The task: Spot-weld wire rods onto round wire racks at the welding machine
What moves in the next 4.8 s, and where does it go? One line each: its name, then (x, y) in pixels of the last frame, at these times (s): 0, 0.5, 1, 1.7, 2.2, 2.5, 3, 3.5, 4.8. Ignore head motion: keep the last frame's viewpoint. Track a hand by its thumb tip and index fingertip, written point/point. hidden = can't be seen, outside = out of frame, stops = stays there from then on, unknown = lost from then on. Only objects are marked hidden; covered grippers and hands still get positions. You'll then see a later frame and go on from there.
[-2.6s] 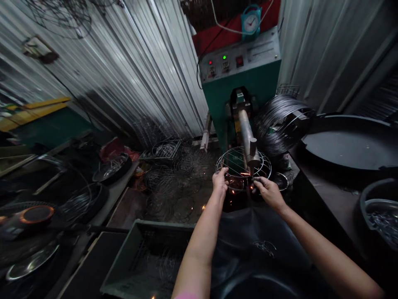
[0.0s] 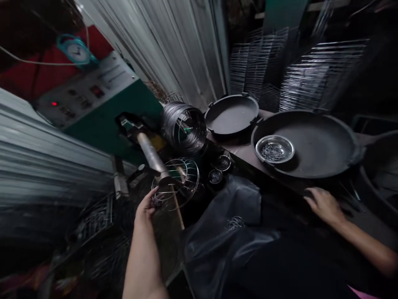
round wire rack: (176, 183) (177, 181) (177, 183) (175, 183) (167, 190) (176, 191) (173, 193) stops
dark metal hand file: (309, 194) (273, 193) (230, 191) (218, 175) (309, 194) hidden hidden hidden hidden
left hand: (159, 188)/(159, 188) (156, 185)/(157, 190) (159, 194)/(159, 201) (159, 198)/(159, 205) (159, 206)/(158, 216) (165, 207)/(165, 216) (159, 209)/(161, 216) (157, 209)/(159, 218) (145, 231)/(153, 228)

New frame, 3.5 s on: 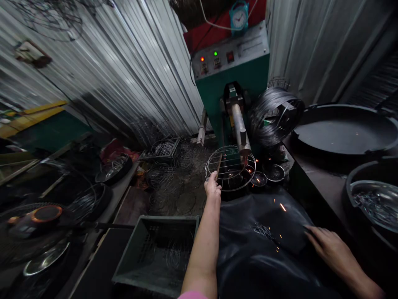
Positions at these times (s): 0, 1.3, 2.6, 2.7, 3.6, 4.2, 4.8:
round wire rack: (230, 169) (229, 168) (231, 168) (231, 169) (230, 168) (236, 160) (237, 159)
short wire rod pieces: hidden (259, 231) (282, 217) (283, 219) (282, 211) (250, 176) (250, 172)
left hand: (216, 170)/(213, 177) (200, 178)/(205, 180) (218, 174)/(216, 178) (219, 174)/(216, 178) (216, 169)/(212, 175) (222, 162)/(216, 165) (223, 159)/(218, 164)
right hand: (307, 234)/(302, 229) (266, 235)/(262, 234) (284, 221)/(278, 220) (288, 222)/(280, 219) (281, 214)/(282, 215) (248, 177)/(246, 177) (249, 172)/(247, 173)

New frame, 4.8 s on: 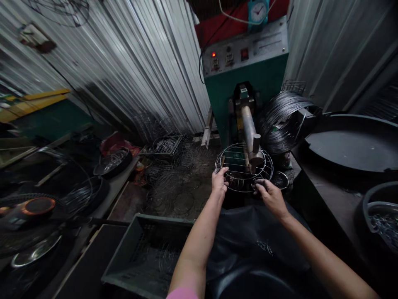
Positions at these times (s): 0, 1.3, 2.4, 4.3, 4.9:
short wire rod pieces: (257, 183) (283, 207) (260, 181) hidden hidden
left hand: (228, 165)/(222, 169) (227, 166)/(223, 170) (227, 168)/(221, 171) (224, 164)/(216, 166) (242, 179)/(246, 167)
right hand: (256, 183)/(254, 183) (284, 206)/(280, 200) (259, 182)/(255, 180) (268, 193)/(267, 183) (289, 227)/(284, 221)

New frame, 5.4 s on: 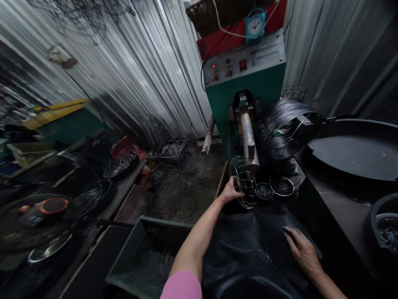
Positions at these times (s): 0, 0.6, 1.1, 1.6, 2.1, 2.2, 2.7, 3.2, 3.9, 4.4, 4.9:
round wire rack: (248, 182) (249, 191) (251, 191) (252, 192) (252, 195) stops
right hand: (285, 233)/(282, 228) (260, 195)/(259, 197) (258, 189)/(257, 192) (254, 182)/(255, 185) (262, 200)/(262, 202) (260, 196)/(261, 198) (258, 190)/(259, 194) (262, 197)/(263, 199) (256, 190)/(258, 191) stops

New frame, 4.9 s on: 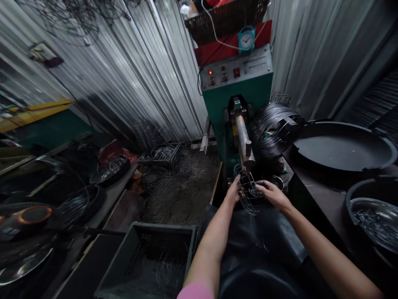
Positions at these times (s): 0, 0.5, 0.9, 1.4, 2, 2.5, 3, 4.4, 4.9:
right hand: (255, 186)/(254, 187) (258, 197)/(256, 199) (257, 190)/(255, 192) (253, 182)/(253, 186) (257, 193)/(257, 195) (257, 191)/(257, 193) (261, 197)/(260, 199) (259, 192)/(259, 195) (252, 180)/(253, 182)

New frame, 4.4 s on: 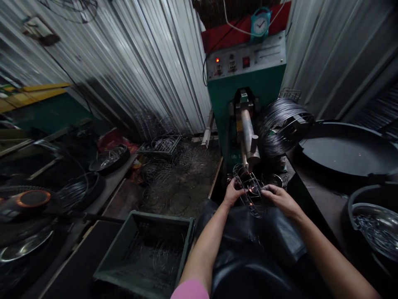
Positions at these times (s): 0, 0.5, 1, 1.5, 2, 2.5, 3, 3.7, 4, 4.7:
left hand: (249, 190)/(241, 177) (247, 185)/(242, 178) (246, 182)/(244, 180) (248, 189)/(245, 186) (245, 185)/(246, 189) (246, 200)/(242, 184) (246, 197)/(247, 187) (248, 199)/(245, 187) (247, 196)/(244, 183) (248, 195)/(243, 180)
right hand: (260, 191)/(260, 193) (254, 178)/(255, 181) (254, 180)/(256, 182) (265, 198)/(265, 200) (258, 183)/(258, 186) (264, 196)/(264, 197) (261, 187)/(261, 190) (259, 189)/(259, 192) (256, 181)/(258, 185) (256, 179)/(255, 180)

